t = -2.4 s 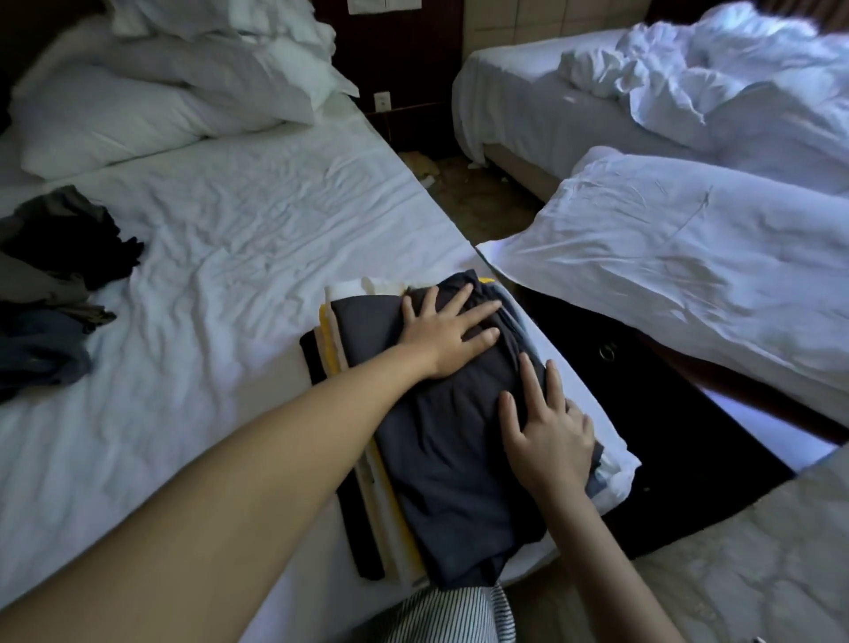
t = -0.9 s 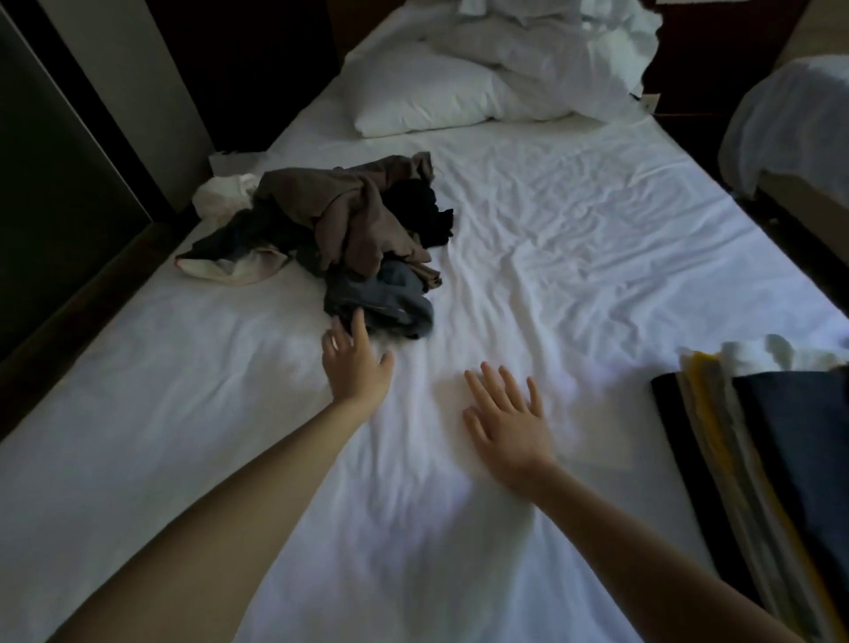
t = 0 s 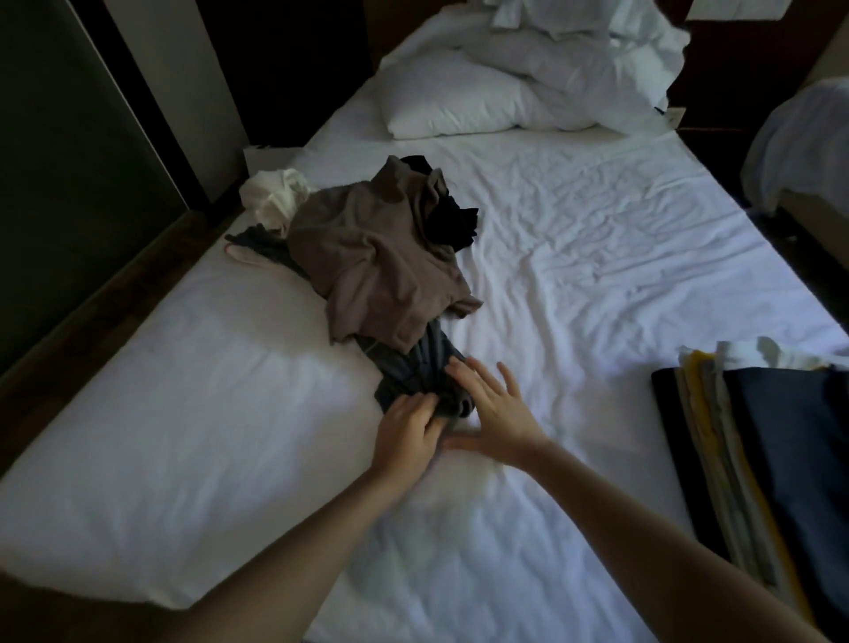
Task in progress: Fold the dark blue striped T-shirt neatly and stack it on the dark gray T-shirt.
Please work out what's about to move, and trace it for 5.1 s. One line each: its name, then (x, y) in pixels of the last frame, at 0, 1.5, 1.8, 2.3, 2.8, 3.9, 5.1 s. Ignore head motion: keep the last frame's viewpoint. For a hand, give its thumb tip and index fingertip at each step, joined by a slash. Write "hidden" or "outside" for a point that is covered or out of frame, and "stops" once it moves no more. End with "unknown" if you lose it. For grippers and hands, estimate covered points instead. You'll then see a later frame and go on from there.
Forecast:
dark blue-gray striped long-sleeve shirt: (419, 369) (437, 83) (527, 301) (550, 302) (590, 372) (557, 372) (517, 387)
left hand: (440, 410)/(433, 417) outside (419, 74)/(432, 94) (493, 125)/(498, 143) (638, 146)/(645, 138) (484, 169)/(463, 208) (376, 294)/(379, 305)
right hand: (438, 435)/(446, 365) outside (640, 85)/(645, 130) (763, 62)/(723, 125) (630, 146)/(631, 146) (738, 306)/(720, 304) (674, 311)/(672, 335)

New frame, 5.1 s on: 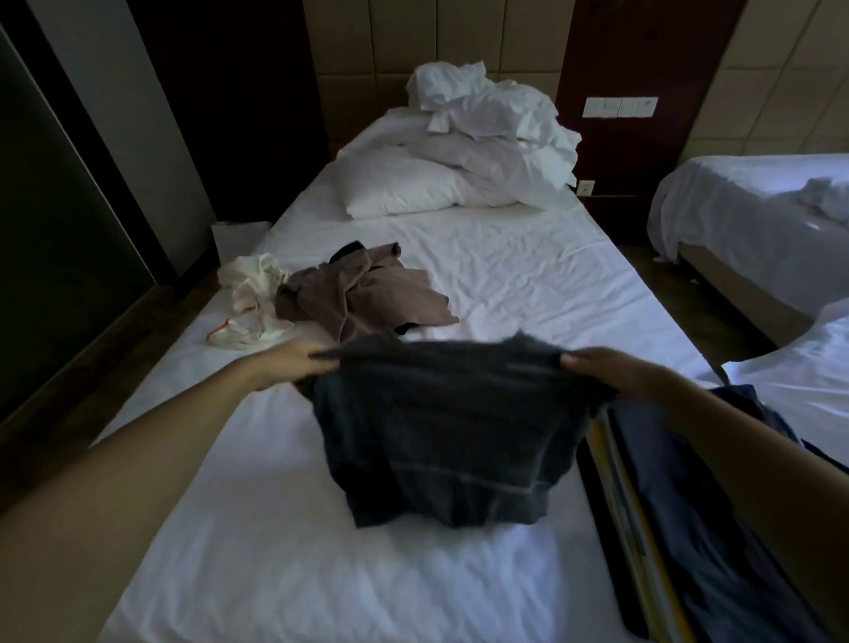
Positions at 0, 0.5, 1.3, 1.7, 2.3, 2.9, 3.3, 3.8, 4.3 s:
dark blue-gray striped long-sleeve shirt: (451, 427) (413, 112) (410, 308) (409, 168) (429, 482) (425, 516) (434, 488) (420, 486) (413, 484)
left hand: (340, 364)/(342, 372) outside (292, 207)/(296, 210) outside (307, 634)/(316, 620) outside (238, 518)/(240, 521) (236, 436)/(253, 439) (72, 510)/(94, 487)
right hand: (546, 363)/(552, 379) outside (531, 218)/(536, 227) (583, 44)/(588, 53) (546, 617)/(556, 607) (491, 630)/(504, 611) outside/(291, 588) (247, 604)/(252, 545) outside/(212, 589)

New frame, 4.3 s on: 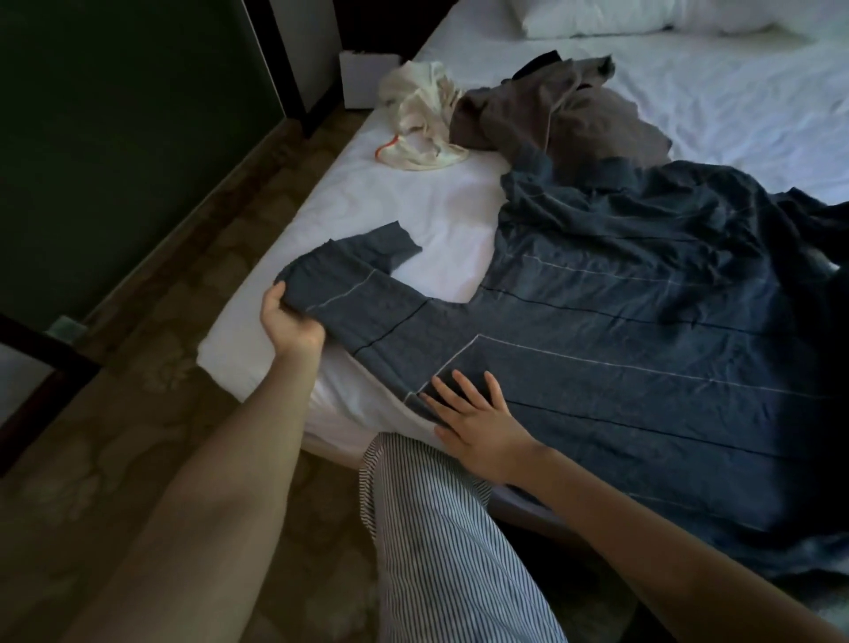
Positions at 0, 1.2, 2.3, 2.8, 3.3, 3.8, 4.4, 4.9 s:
dark blue-gray striped long-sleeve shirt: (637, 338) (611, 342) (618, 336) (609, 334) (612, 329) (613, 331) (652, 344) (732, 362)
left hand: (289, 284)/(302, 269) (279, 278)/(263, 273) (203, 283)/(219, 285) (211, 281)/(213, 309) (250, 252)/(260, 253) (214, 313)/(200, 316) (275, 188)/(280, 203) (669, 170)/(671, 194)
right hand: (426, 425)/(415, 386) (387, 414)/(388, 380) (380, 408)/(358, 377) (400, 369)/(379, 356) (400, 376)/(385, 364) (393, 405)/(372, 386) (501, 341)/(483, 343) (627, 374)/(600, 366)

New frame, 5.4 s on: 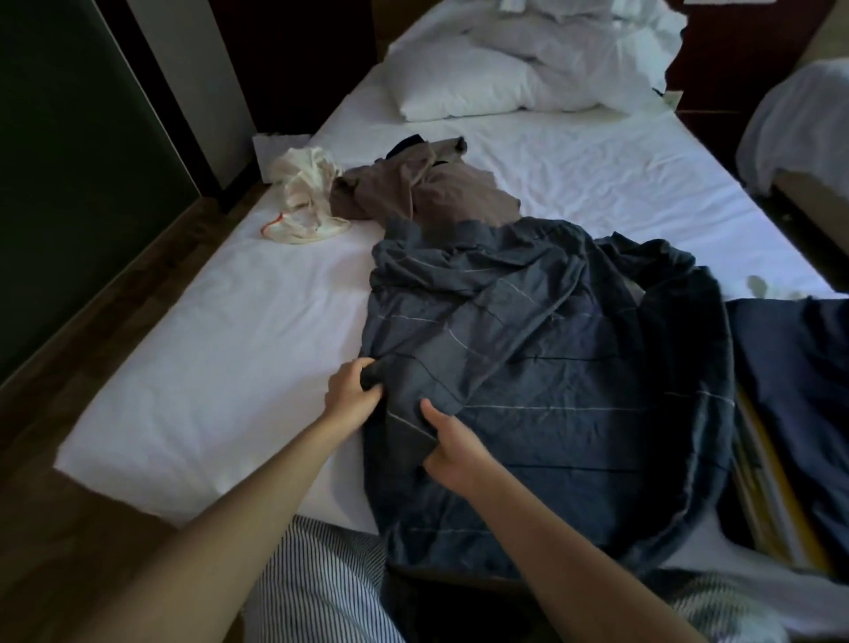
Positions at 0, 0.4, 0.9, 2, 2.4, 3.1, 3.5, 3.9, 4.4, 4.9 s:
dark blue-gray striped long-sleeve shirt: (544, 391) (539, 389) (536, 392) (546, 387) (538, 394) (530, 406) (550, 395) (612, 395) (523, 403) (520, 402)
left hand: (376, 387)/(378, 367) (360, 402)/(349, 399) (376, 419)/(367, 429) (480, 375)/(482, 347) (477, 376)/(480, 352) (524, 338)/(515, 339) (718, 263)/(686, 272) (714, 202)/(726, 215) (430, 325)/(428, 323) (477, 301)/(474, 300)
right hand: (417, 401)/(403, 399) (446, 393)/(438, 393) (515, 354)/(507, 352) (589, 272)/(571, 268) (600, 282)/(604, 276) (630, 412)/(626, 388) (659, 412)/(665, 376) (659, 421)/(667, 392) (639, 426)/(647, 390) (609, 443)/(606, 442)

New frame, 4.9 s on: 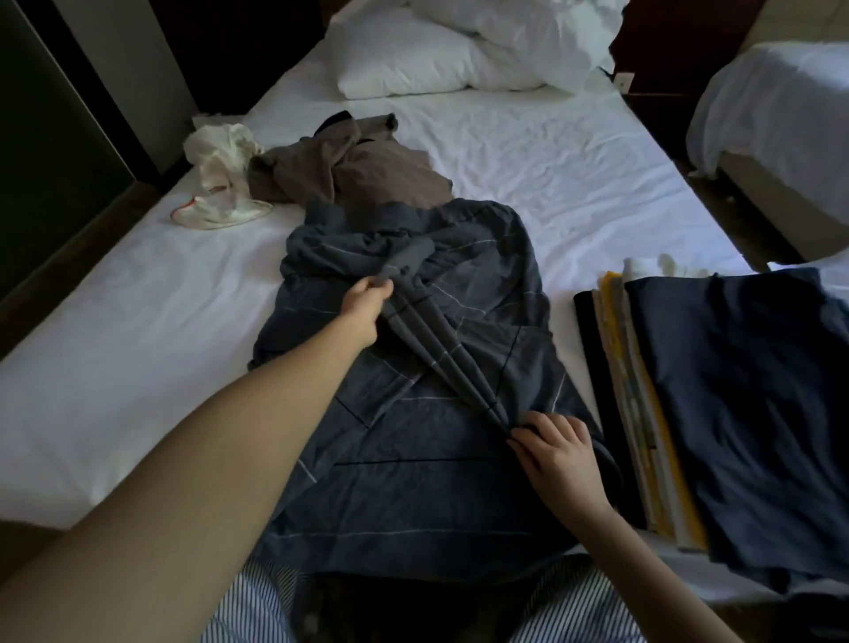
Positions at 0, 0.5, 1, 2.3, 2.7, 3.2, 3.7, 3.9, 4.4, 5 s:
dark blue-gray striped long-sleeve shirt: (424, 391) (422, 388) (418, 384) (417, 375) (418, 382) (418, 382) (410, 394) (411, 396) (404, 410) (406, 390)
left hand: (391, 285)/(390, 285) (353, 283)/(320, 276) (262, 304)/(266, 303) (304, 243)/(303, 224) (328, 296)/(311, 268) (302, 431)/(305, 393) (275, 509)/(237, 496) (299, 528)/(296, 506) (253, 536)/(221, 486) (248, 506)/(280, 491)
right hand: (512, 429)/(514, 428) (472, 432)/(468, 409) (470, 408)/(473, 417) (426, 395)/(424, 387) (465, 379)/(464, 347) (517, 453)/(522, 410) (551, 526)/(616, 506) (532, 539)/(599, 506) (538, 563)/(548, 501) (570, 513)/(557, 499)

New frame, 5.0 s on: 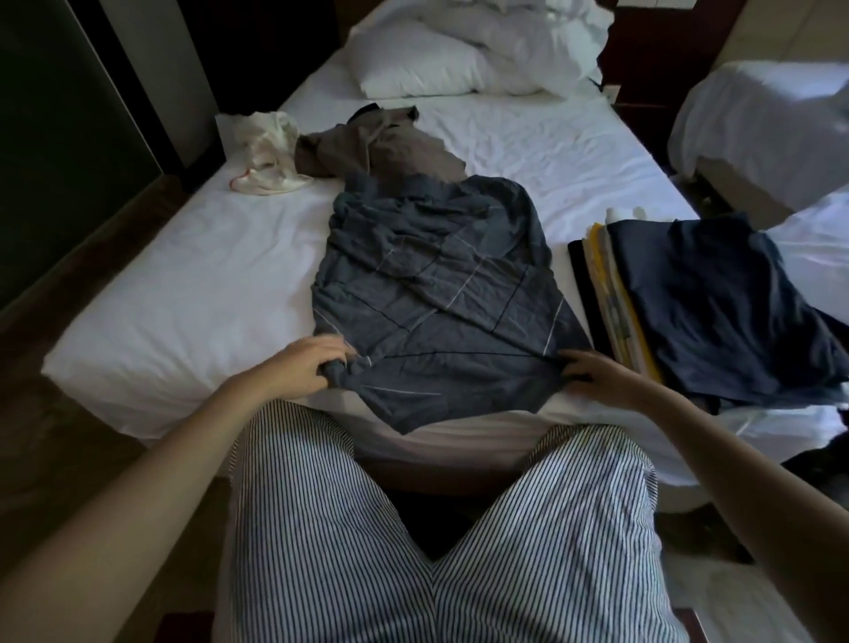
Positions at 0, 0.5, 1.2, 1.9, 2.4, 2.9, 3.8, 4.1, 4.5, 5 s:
dark blue-gray striped long-sleeve shirt: (440, 298) (437, 304) (437, 263) (433, 276) (430, 282) (436, 277) (433, 271) stops
left hand: (322, 380)/(345, 372) (317, 343)/(315, 352) (317, 210)/(322, 213) (384, 233)/(376, 218) (380, 213)/(377, 206) (390, 235)/(395, 226) (444, 225)/(444, 210) (440, 228)/(442, 214) (409, 256)/(414, 245) (400, 300)/(399, 286)
right hand: (565, 385)/(555, 382) (586, 361)/(584, 374) (541, 192)/(539, 208) (506, 211)/(505, 225) (508, 206)/(513, 230) (525, 210)/(524, 216) (445, 234)/(445, 217) (434, 261)/(437, 269) (476, 269)/(481, 255) (436, 313)/(438, 305)

